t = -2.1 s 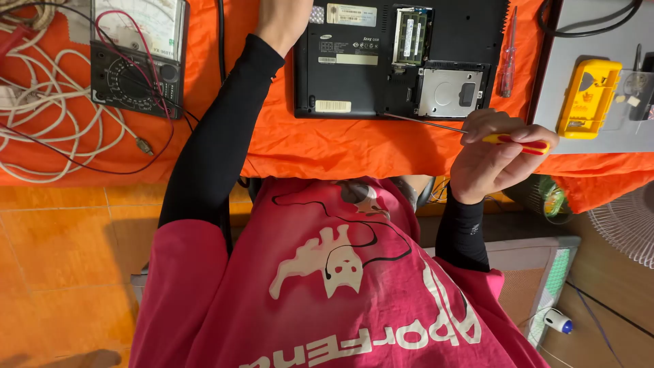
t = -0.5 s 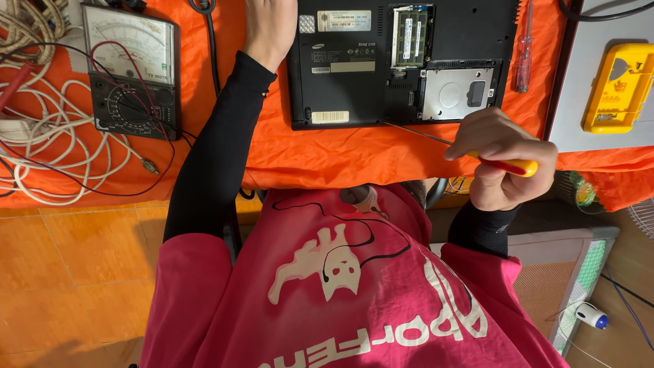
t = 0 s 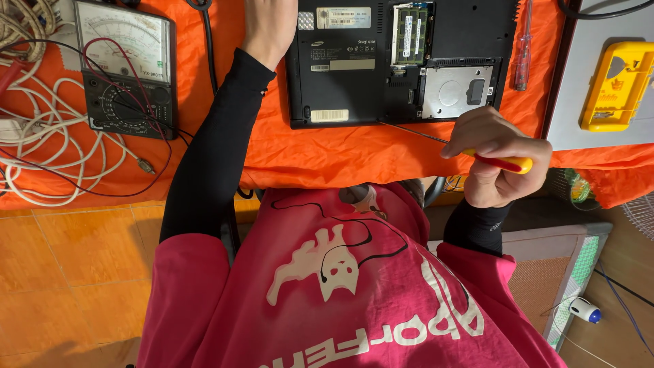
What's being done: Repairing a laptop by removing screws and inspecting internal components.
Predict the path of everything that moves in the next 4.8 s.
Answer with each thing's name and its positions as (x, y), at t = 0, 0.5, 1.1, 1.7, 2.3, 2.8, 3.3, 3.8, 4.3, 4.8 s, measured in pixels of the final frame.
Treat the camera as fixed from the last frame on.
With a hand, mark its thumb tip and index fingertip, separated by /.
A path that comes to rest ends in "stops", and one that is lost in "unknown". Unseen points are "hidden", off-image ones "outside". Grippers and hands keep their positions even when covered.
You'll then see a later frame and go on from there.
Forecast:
yellow and red screwdriver: (472, 153) (467, 148) (465, 148) (475, 150) (477, 144) (457, 141) (455, 146) (473, 167) (474, 178) (472, 178)
right hand: (489, 175)/(499, 144) (483, 170)/(493, 136) (477, 167)/(488, 133) (471, 169)/(473, 137) (465, 162)/(474, 133) (439, 161)/(456, 147) (441, 162)/(464, 147) (459, 179)/(476, 169) (476, 183)/(490, 169) (468, 176)/(491, 168)

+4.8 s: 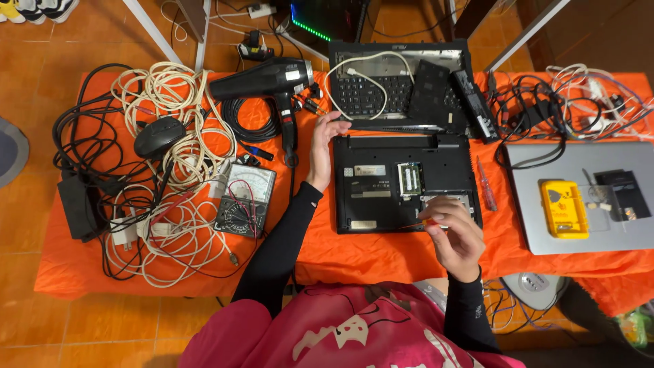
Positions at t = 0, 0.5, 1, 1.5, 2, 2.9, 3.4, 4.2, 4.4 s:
left hand: (320, 120)/(340, 114) (326, 122)/(344, 117) (327, 124)/(345, 119) (329, 123)/(347, 118) (332, 124)/(346, 118) (332, 126)/(346, 121) (333, 125)/(348, 122) (337, 126)/(347, 121) (341, 129)/(346, 121)
right hand: (428, 223)/(435, 213) (438, 221)/(446, 208) (440, 222)/(441, 208) (438, 227)/(440, 215) (438, 223)/(441, 210) (440, 225)/(443, 217) (443, 230)/(444, 222) (433, 236)/(442, 226) (444, 229)/(443, 219)

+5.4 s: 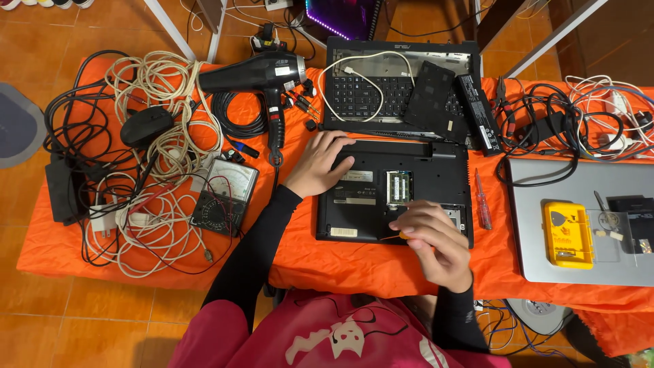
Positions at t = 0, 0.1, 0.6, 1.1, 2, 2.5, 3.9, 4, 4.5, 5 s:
yellow and red screwdriver: (405, 235) (405, 232) (382, 224) (405, 237) (404, 212) (420, 218) (383, 219) (378, 216) (389, 226) (397, 232)
left hand: (351, 161)/(351, 142) (351, 162)/(352, 144) (356, 165)/(351, 152) (356, 166)/(352, 151) (352, 163)/(350, 153) (352, 158)/(351, 150) (353, 155)/(352, 155) (353, 155)/(351, 155) (351, 154)/(350, 156) (336, 155)/(332, 162)
right hand: (406, 240)/(404, 230) (405, 239)/(405, 228) (413, 230)/(374, 225) (434, 256)/(394, 248) (418, 234)/(392, 221) (427, 243)/(404, 226) (385, 234)/(364, 218) (384, 233)/(365, 218) (396, 236)/(387, 226) (407, 240)/(405, 236)

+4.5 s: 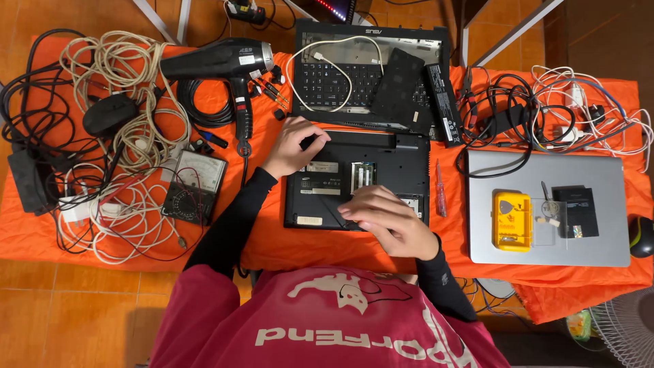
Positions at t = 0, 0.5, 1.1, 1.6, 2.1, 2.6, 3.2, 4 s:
yellow and red screwdriver: (349, 216) (359, 219) (362, 234) (366, 240) (368, 251) (368, 251) (367, 250) (366, 256)
left hand: (325, 140)/(324, 141) (311, 139)/(308, 145) (305, 129)/(316, 127) (287, 118)/(310, 118) (294, 125)/(312, 126) (299, 127)/(316, 130) stops
right hand: (356, 224)/(347, 216) (366, 227)/(365, 223) (361, 247)/(360, 238) (358, 254)/(359, 247) (359, 260)/(361, 254) (359, 262)/(361, 257) (363, 262)/(362, 256) (357, 269)/(361, 262)

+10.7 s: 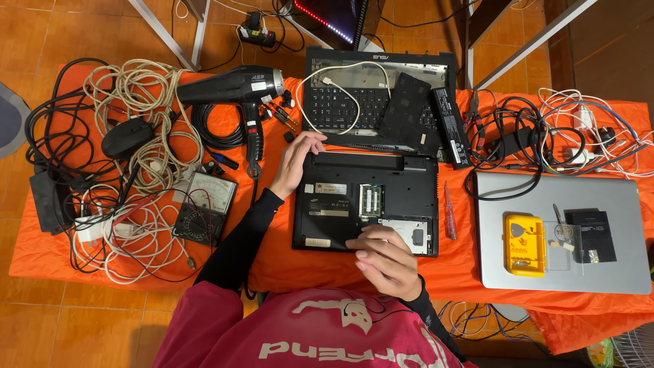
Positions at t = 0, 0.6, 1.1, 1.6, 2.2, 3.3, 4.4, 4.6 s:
yellow and red screwdriver: (360, 250) (360, 253) (457, 234) (631, 285) (615, 277) (599, 267) (592, 253) (553, 232)
left hand: (308, 139)/(323, 142) (309, 139)/(324, 142) (307, 162)/(308, 147) (303, 195)/(292, 173) (303, 199)/(292, 181) (292, 203)/(288, 190) (332, 213)/(334, 198) (334, 215)/(336, 199)
right hand: (355, 258)/(359, 250) (357, 261)/(359, 251) (454, 242)/(457, 226) outside (646, 295)/(635, 291) (627, 279)/(619, 277) (623, 270)/(607, 262) (583, 255)/(560, 250)

